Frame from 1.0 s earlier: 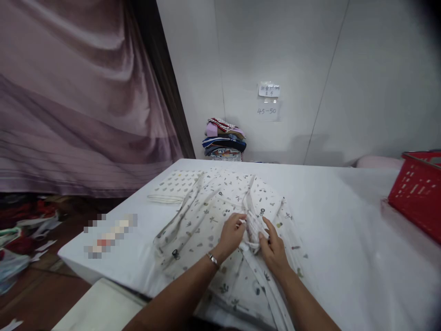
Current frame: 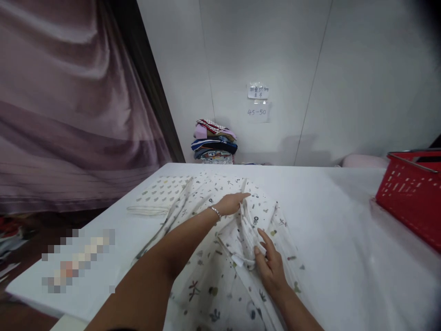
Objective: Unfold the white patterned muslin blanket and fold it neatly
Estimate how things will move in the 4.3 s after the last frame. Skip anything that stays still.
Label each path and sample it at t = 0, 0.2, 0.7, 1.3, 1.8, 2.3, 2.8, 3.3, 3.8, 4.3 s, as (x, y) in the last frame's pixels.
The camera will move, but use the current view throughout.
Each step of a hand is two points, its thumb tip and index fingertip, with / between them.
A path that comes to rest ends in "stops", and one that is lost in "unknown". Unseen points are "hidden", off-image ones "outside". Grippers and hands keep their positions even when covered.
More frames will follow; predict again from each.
white patterned muslin blanket: (220, 248) (221, 249) (223, 254) (245, 268) (215, 258) (218, 253) (214, 256) (216, 261) (225, 269) (226, 269)
left hand: (238, 204)/(249, 196) (238, 205)/(246, 203) (237, 197)/(240, 199) (281, 194)/(282, 197) (281, 251)/(282, 254) (268, 251)/(266, 256) (277, 268)/(277, 267) (280, 276)/(279, 262) (223, 235)/(232, 227) (217, 226)/(220, 227)
right hand: (258, 249)/(257, 231) (258, 249)/(257, 230) (276, 240)/(279, 220) (397, 167)/(384, 169) (322, 266)/(302, 240) (362, 255)/(357, 251) (327, 258)/(312, 250) (291, 282)/(297, 290) (304, 286)/(315, 296) (306, 289)/(315, 300)

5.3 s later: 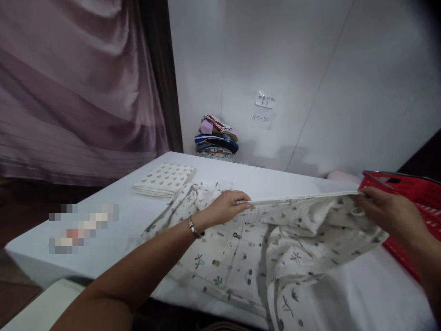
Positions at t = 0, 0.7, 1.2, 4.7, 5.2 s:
white patterned muslin blanket: (248, 244) (232, 264) (236, 257) (242, 253) (235, 254)
left hand: (249, 205)/(250, 207) (267, 237)/(267, 234) (235, 247)/(232, 242) (146, 256)/(145, 263) (125, 250)/(117, 252)
right hand: (352, 199)/(356, 198) (270, 242)/(265, 230) (271, 269)/(275, 280) unknown

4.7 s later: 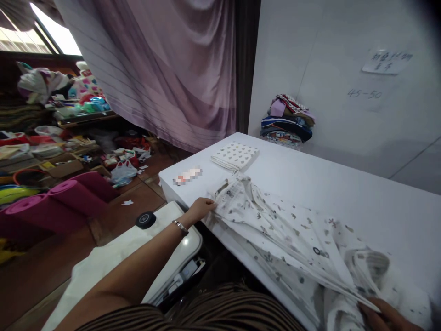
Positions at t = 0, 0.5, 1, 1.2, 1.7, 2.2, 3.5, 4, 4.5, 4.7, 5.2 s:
white patterned muslin blanket: (296, 244) (291, 240) (289, 240) (290, 243) (285, 237) (280, 231) (308, 231) (297, 238) (373, 151) (437, 88) (368, 203)
left hand: (217, 206)/(215, 210) (208, 195)/(203, 195) (206, 195)/(207, 183) (208, 188)/(215, 181) (226, 193)/(228, 189) (274, 191)/(277, 194) (278, 138)/(275, 138) (253, 161)/(250, 162) (365, 13)/(328, 33) outside (287, 189)/(283, 193)

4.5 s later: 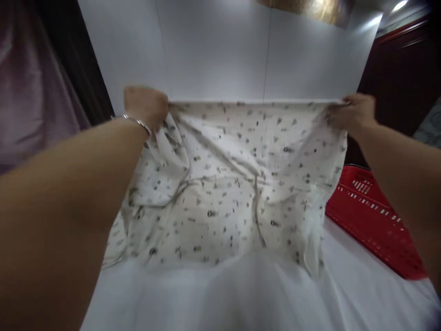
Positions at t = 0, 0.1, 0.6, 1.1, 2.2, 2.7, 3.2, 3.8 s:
white patterned muslin blanket: (231, 184) (232, 145) (248, 220) (253, 236) (262, 253) (264, 271) (237, 278) (200, 278)
left hand: (172, 103)/(155, 109) (166, 71)/(148, 76) (191, 251)/(190, 259) (193, 284)/(193, 294) outside (174, 324)/(170, 317) (73, 324)/(95, 320) outside

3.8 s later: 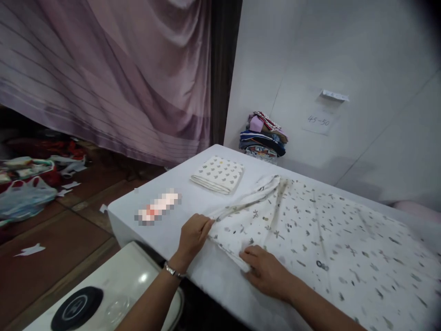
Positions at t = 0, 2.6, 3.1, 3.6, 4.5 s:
white patterned muslin blanket: (320, 244) (277, 220) (291, 235) (308, 252) (311, 252)
right hand: (250, 273)/(240, 262) (277, 153)/(276, 151) unknown

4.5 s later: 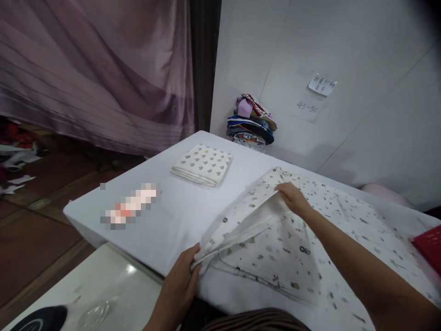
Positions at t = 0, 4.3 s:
white patterned muslin blanket: (296, 244) (229, 198)
left hand: (199, 266)/(200, 247) (168, 222)/(164, 217)
right hand: (280, 193)/(273, 191) (222, 157)/(220, 155)

